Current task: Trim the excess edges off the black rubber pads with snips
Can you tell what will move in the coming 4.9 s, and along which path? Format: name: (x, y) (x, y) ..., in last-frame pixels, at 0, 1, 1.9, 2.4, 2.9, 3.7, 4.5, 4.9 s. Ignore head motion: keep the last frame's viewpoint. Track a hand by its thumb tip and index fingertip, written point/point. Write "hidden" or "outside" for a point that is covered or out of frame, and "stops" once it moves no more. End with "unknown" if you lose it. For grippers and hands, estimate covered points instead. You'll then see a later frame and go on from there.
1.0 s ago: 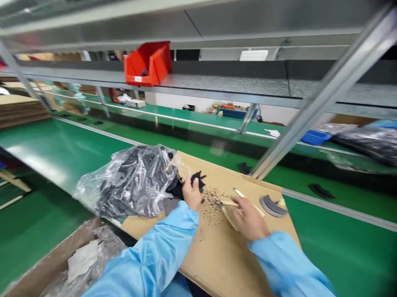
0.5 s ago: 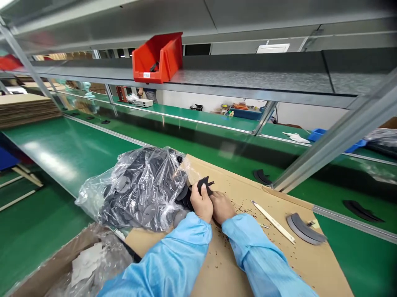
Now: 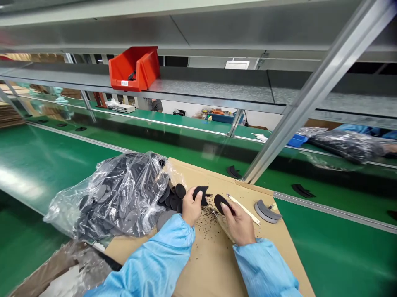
cream-handled snips: (220, 221) (220, 221) (220, 221) (220, 221) (222, 217) (230, 215) (248, 211) (240, 227)
curved black rubber pad: (201, 195) (218, 211) (220, 218) (219, 213) (207, 202) (208, 202) (217, 211) (220, 212)
round black rubber disc: (222, 204) (229, 214) (229, 224) (221, 212) hidden hidden (222, 217) hidden
left hand: (202, 190)/(202, 188) (225, 211)/(221, 205) (229, 222)/(226, 217) (219, 208)/(218, 209) (206, 199)/(209, 200) (208, 199)/(209, 200) (222, 212)/(214, 198) (217, 204)/(211, 200)
right hand: (222, 204)/(219, 201) (234, 213)/(230, 212) (226, 221)/(232, 235) (230, 220)/(223, 216) (223, 223)/(227, 209) (228, 219)/(230, 208) (240, 214)/(235, 211) (229, 226)/(227, 212)

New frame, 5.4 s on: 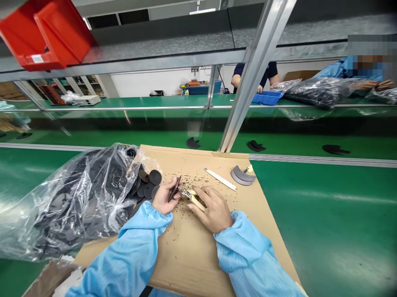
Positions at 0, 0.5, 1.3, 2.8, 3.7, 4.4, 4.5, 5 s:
cream-handled snips: (193, 197) (194, 198) (196, 196) hidden (202, 200) stops
curved black rubber pad: (174, 189) (176, 190) (180, 183) (193, 186) (202, 184) (203, 183) (203, 182) (198, 189)
left hand: (179, 179)/(180, 177) (180, 179)/(181, 178) (175, 173)/(173, 172) (187, 185)/(183, 174) (188, 185)/(192, 189) (189, 185)/(190, 187) (191, 187)/(190, 185) (185, 182)/(194, 182)
right hand: (190, 204)/(192, 188) (193, 203)/(192, 190) (194, 198)/(199, 184) (196, 198)/(194, 183) (207, 184)/(206, 186) (204, 187)/(205, 184) (204, 187)/(205, 185) (205, 194)/(198, 189)

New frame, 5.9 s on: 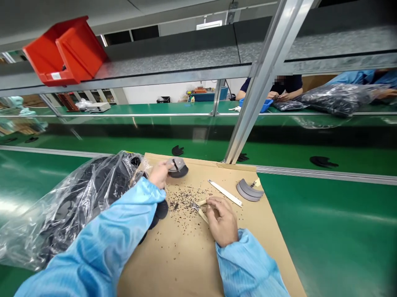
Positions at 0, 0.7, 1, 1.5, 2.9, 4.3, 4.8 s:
cream-handled snips: (201, 210) (201, 210) (201, 210) (208, 201) (202, 205) (196, 214) (195, 215)
curved black rubber pad: (177, 168) (134, 149) stops
curved black rubber pad: (177, 151) (179, 148) (183, 147) (186, 205) (176, 203) (182, 211) (184, 216)
left hand: (175, 162)/(173, 162) (182, 153)/(176, 147) (183, 146)/(181, 146) (183, 193)/(177, 186) (185, 196)/(181, 194) (184, 193)/(185, 193) (186, 195)/(186, 194)
right hand: (210, 206)/(206, 202) (206, 206)/(201, 200) (201, 208)/(200, 199) (209, 204)/(209, 192) (198, 210)/(202, 198) (192, 219)/(192, 205) (193, 220)/(191, 212)

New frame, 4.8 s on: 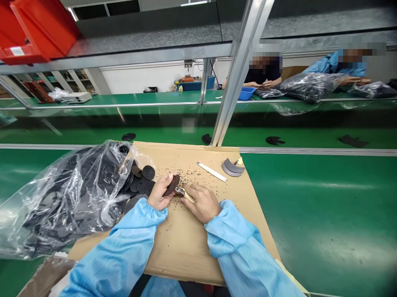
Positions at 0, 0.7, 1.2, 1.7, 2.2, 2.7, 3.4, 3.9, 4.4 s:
cream-handled snips: (185, 193) (191, 185) (202, 181) stops
curved black rubber pad: (172, 185) (175, 174) (174, 174) (173, 174) (173, 175) (177, 180) stops
round black rubber disc: hidden hidden hidden (168, 173) (187, 178) (187, 180) (188, 187) (188, 187) (186, 184)
left hand: (175, 174)/(176, 174) (174, 172)/(168, 166) unknown
right hand: (182, 196)/(181, 189) (189, 184)/(191, 175) (148, 191)/(152, 186) (167, 178)/(167, 167) (189, 179)/(188, 189) (188, 179)/(195, 194) (186, 185)/(194, 197) (187, 182)/(197, 195) (186, 185)/(180, 184)

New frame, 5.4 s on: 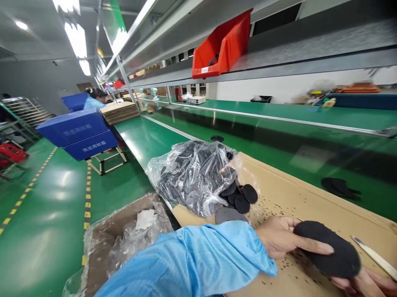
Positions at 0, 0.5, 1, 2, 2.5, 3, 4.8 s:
curved black rubber pad: (323, 246) (325, 247) (334, 257) (376, 280) (374, 279) hidden (264, 154)
curved black rubber pad: (339, 187) (339, 187) (339, 187) (339, 187) (339, 187) (339, 187) (324, 240)
round black rubber disc: (340, 258) hidden hidden (352, 278) (351, 278) hidden hidden
left hand: (338, 262)/(326, 235) (332, 261)/(329, 238) (325, 255)/(319, 256) (328, 256)/(326, 262) (325, 256)/(326, 260) unknown

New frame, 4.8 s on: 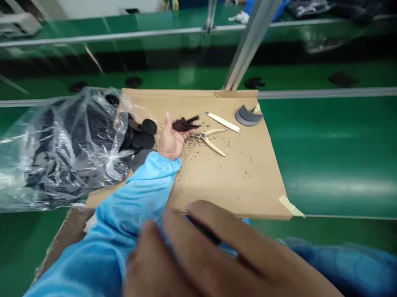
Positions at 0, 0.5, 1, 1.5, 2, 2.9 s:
cream-handled snips: (208, 139) (203, 136) (217, 129) (213, 134) (214, 135) (203, 137)
left hand: (163, 113)/(179, 119) (187, 125)/(177, 112) (190, 126)/(180, 119) (192, 128)/(183, 124) (193, 129)/(184, 125) (185, 132)/(189, 132)
right hand: (174, 253)/(156, 251) (201, 140)/(203, 125) (214, 131)/(212, 118) (212, 135)/(205, 138) (212, 135)/(208, 142) (202, 140)/(204, 127)

